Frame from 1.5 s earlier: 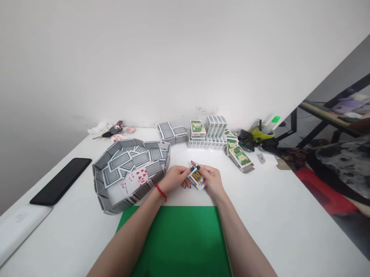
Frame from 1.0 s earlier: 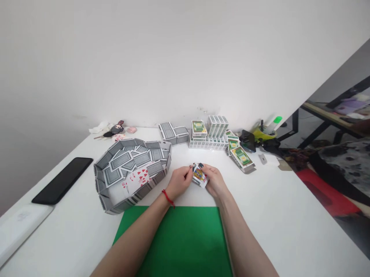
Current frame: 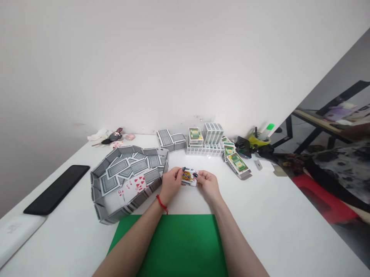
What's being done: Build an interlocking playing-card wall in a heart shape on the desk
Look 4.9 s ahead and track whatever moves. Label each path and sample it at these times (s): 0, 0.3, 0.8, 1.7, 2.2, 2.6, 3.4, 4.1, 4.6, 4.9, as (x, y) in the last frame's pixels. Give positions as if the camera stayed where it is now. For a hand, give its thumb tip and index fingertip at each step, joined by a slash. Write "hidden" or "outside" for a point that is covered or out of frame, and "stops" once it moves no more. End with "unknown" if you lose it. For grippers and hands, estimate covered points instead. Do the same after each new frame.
folded pair of playing cards: (190, 177) (189, 175) (194, 172) (188, 179) (190, 186) (194, 184) (193, 182) (192, 178) stops
left hand: (183, 170)/(184, 177) (184, 173)/(188, 169) (193, 179)/(197, 171) (188, 174)/(190, 167) (187, 181)/(196, 178) (188, 182)/(196, 175) (193, 179)/(192, 187) (186, 174)/(183, 185) (186, 170)/(184, 180) (186, 171)/(185, 183)

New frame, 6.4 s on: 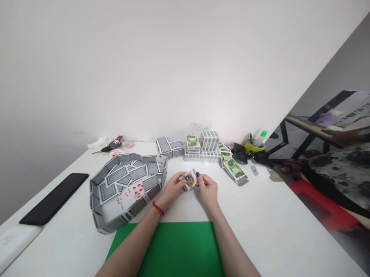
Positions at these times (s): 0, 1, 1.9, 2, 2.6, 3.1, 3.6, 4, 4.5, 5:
left hand: (188, 179)/(191, 176) (181, 177)/(184, 172) (195, 194)/(187, 193) (195, 194)/(186, 193) (191, 190)/(189, 178) (190, 193)/(190, 175) (192, 192)/(191, 177) (193, 192)/(192, 179) (194, 193)/(189, 172) (195, 194)/(191, 174)
right hand: (198, 175)/(194, 180) (193, 178)/(187, 176) (190, 180)/(192, 185) (190, 180)/(193, 185) (188, 186)/(195, 186) (185, 186)/(192, 187) (187, 184)/(193, 185) (188, 183)/(191, 184) (185, 185)/(190, 177) (195, 178)/(197, 174)

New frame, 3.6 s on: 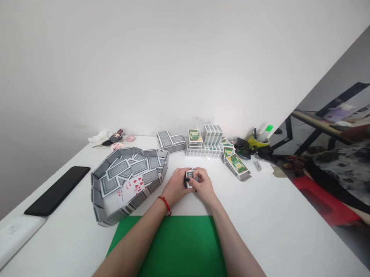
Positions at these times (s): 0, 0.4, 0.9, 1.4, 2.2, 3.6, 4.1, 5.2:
folded pair of playing cards: (190, 178) (191, 178) (191, 178) (195, 176) (195, 174) (188, 170) (186, 172) (186, 174)
left hand: (193, 187)/(192, 172) (194, 187)/(193, 173) (195, 187)/(191, 167) (196, 189)/(193, 169) (191, 180)/(190, 166) (180, 166)/(185, 161) (180, 164)/(185, 164) (180, 177)/(186, 166)
right hand: (188, 178)/(194, 180) (189, 177)/(192, 179) (186, 179)/(192, 171) (196, 173)/(198, 169) unknown

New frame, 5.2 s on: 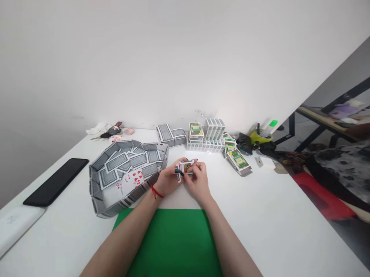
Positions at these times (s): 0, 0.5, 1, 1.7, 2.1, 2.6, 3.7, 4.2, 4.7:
left hand: (180, 172)/(187, 161) (177, 171)/(186, 158) (190, 174)/(186, 158) (185, 165)/(193, 167) (185, 166)/(190, 162) (185, 171)/(186, 160) (186, 169)/(188, 163) (186, 168)/(188, 163) (185, 170)/(184, 164)
right hand: (186, 174)/(187, 175) (186, 172)/(188, 165) (184, 179)/(180, 167) (185, 179)/(188, 160) stops

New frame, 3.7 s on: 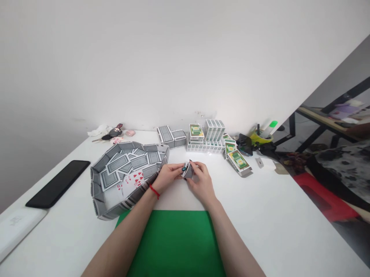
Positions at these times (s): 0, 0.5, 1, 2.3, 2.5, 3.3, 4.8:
left hand: (186, 170)/(188, 164) (187, 169)/(189, 164) (185, 171)/(184, 165) (184, 169)/(183, 168) (185, 169)/(185, 167) (186, 171)/(183, 166) (186, 168)/(188, 179)
right hand: (190, 178)/(190, 161) (190, 178)/(190, 161) (190, 179)/(188, 163) (192, 181)/(186, 164) (191, 181)/(187, 163) (186, 181)/(184, 164) (195, 167)/(191, 170)

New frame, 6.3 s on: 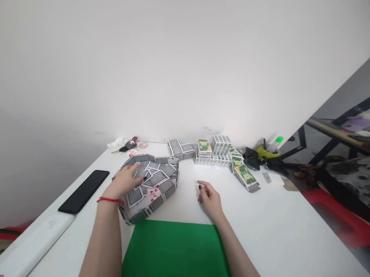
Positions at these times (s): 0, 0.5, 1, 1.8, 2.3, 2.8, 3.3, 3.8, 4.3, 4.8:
folded pair of playing cards: (135, 196) (133, 196) (159, 205) (171, 200) (173, 201) (175, 202) (181, 201) (180, 200) (172, 202) (172, 202)
heart-shaped playing-card wall: (146, 186) (147, 186) (176, 197) (187, 199) stops
pile of folded gray-backed cards: (149, 176) (143, 178) (173, 187) (184, 190) (185, 185) (185, 186) (187, 184) (187, 181) (184, 184) (185, 187)
face-up red playing cards: (151, 197) (149, 199) (173, 213) (192, 220) (190, 214) stops
left hand: (142, 177)/(141, 166) (125, 175)/(128, 162) (148, 188)/(150, 176) (158, 186)/(163, 178) (182, 208)/(187, 182) (171, 180)/(175, 171) (177, 207)/(183, 194) (180, 205)/(180, 194) (173, 176)/(176, 175) (177, 185)/(180, 183)
right hand: (201, 188)/(198, 183) (175, 180)/(181, 164) (207, 189)/(206, 173) (219, 191)/(215, 177) (195, 198)/(189, 181) (201, 188)/(197, 172) (202, 202)/(196, 196) (196, 206)/(193, 186) (200, 204)/(197, 187) (194, 185)/(192, 178)

